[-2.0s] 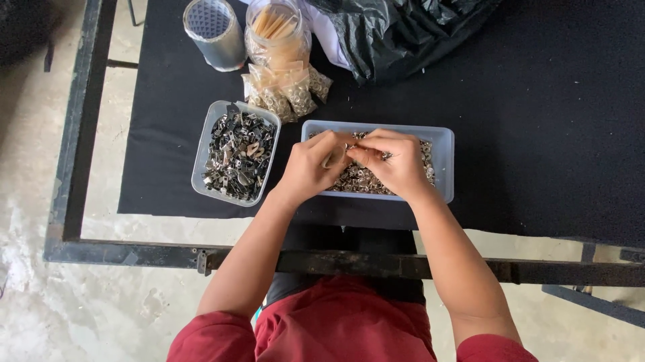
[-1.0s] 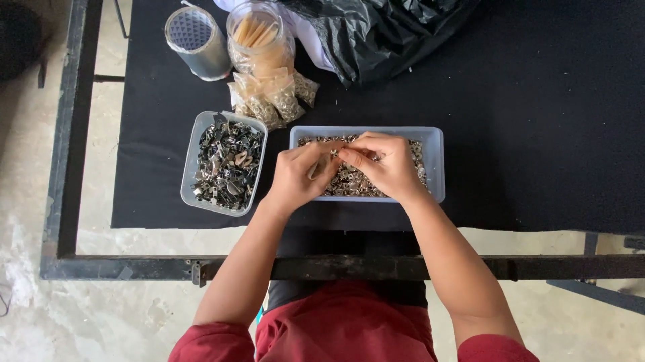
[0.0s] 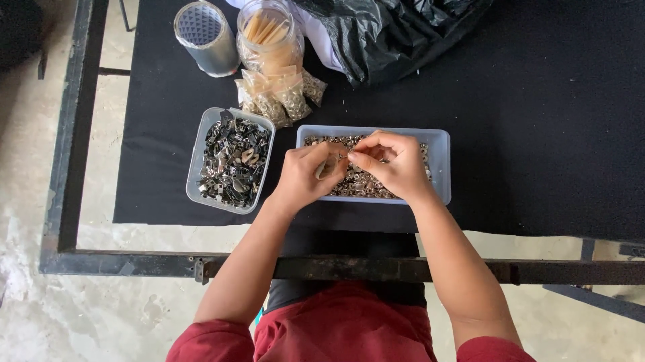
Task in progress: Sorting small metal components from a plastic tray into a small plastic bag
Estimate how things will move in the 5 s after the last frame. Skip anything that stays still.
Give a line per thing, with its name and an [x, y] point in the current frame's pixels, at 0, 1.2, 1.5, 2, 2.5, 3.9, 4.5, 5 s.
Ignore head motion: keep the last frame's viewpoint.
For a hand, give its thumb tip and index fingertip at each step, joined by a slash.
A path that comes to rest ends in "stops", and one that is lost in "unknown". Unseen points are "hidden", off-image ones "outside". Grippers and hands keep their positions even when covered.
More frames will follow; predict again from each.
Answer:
small clear plastic bag: [322, 169] [335, 162] [329, 145] [346, 155] [403, 131] [391, 163] [387, 168] [386, 164]
small silver metal component: [348, 155] [336, 150] hidden hidden hidden hidden hidden hidden
left hand: [346, 160]/[346, 153] [344, 175]/[347, 128] [337, 152]/[339, 127] [360, 166]/[349, 147] [357, 171]/[363, 152] [352, 167]/[354, 161] [353, 178]/[354, 169] [357, 173]/[361, 165]
right hand: [349, 158]/[351, 150] [346, 153]/[342, 154] [357, 149]/[354, 135] [342, 162]/[344, 138] [372, 136]/[401, 106] [372, 170]/[368, 163] [364, 176]/[361, 163] [365, 168]/[366, 167]

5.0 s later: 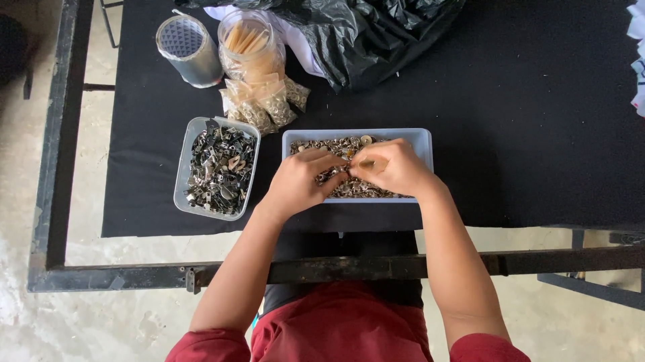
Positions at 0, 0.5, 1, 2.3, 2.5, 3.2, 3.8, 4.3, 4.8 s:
small clear plastic bag: [370, 164] [375, 160] [450, 131] [406, 144] [400, 149] [425, 136] [427, 133] [430, 131] [411, 147]
left hand: [342, 174]/[346, 166] [338, 168]/[342, 152] [395, 171]/[401, 163] [356, 168]/[363, 158] [352, 160]/[362, 159] [403, 192]/[403, 177] [409, 194]/[403, 183] [403, 179]/[405, 174] [369, 171]/[372, 162]
right hand: [350, 169]/[351, 168] [355, 170]/[356, 161] [428, 117]/[424, 128] [384, 138]/[390, 143] [378, 143]/[384, 145] [404, 123]/[405, 128] [408, 126]/[415, 126] [409, 123]/[413, 127] [384, 145]/[384, 140]

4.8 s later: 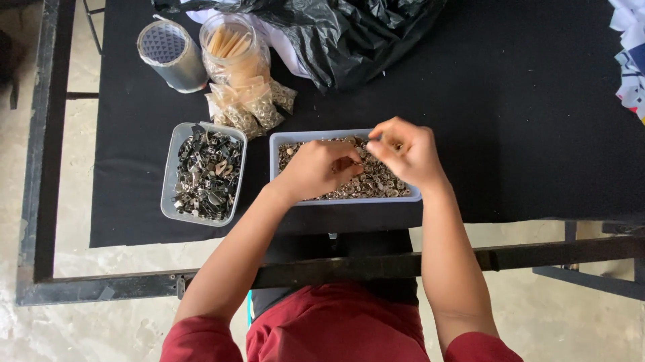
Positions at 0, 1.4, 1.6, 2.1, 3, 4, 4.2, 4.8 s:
small clear plastic bag: [397, 146] [393, 145] [390, 145] [391, 151] [411, 141] [399, 138] [398, 145] [356, 155]
left hand: [356, 171]/[359, 162] [367, 163]/[376, 156] [363, 159]/[369, 144] [361, 164]/[367, 136] [364, 170]/[377, 161] [384, 186]/[380, 184] [376, 181]/[377, 178] [327, 168]/[335, 159]
right hand: [370, 145]/[370, 139] [373, 145]/[377, 153] [368, 149]/[371, 158] [364, 159]/[367, 159] [387, 145]/[382, 143] [376, 140]/[378, 141] [371, 145]/[371, 144] [350, 169]/[340, 145]

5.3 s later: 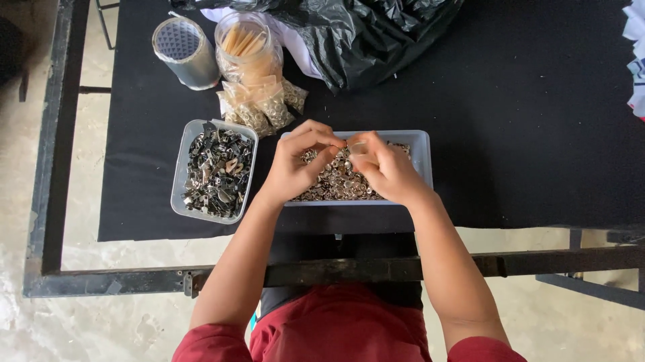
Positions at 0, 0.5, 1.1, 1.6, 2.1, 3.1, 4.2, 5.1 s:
small clear plastic bag: [360, 150] [362, 161] [416, 128] [451, 129] [443, 130] [375, 158] [382, 160] [374, 162]
left hand: [338, 149]/[345, 145] [347, 160]/[351, 158] [366, 138]/[359, 113] [410, 190]/[407, 171] [406, 184]/[406, 180] [349, 167]/[353, 159] [353, 171]/[350, 164] [332, 147]/[334, 145]
right hand: [356, 155]/[352, 146] [344, 165]/[354, 168] [399, 125]/[396, 141] [448, 109]/[436, 129] [438, 111]/[428, 131] [351, 166]/[362, 172] [360, 164]/[362, 169] [352, 163]/[359, 158]

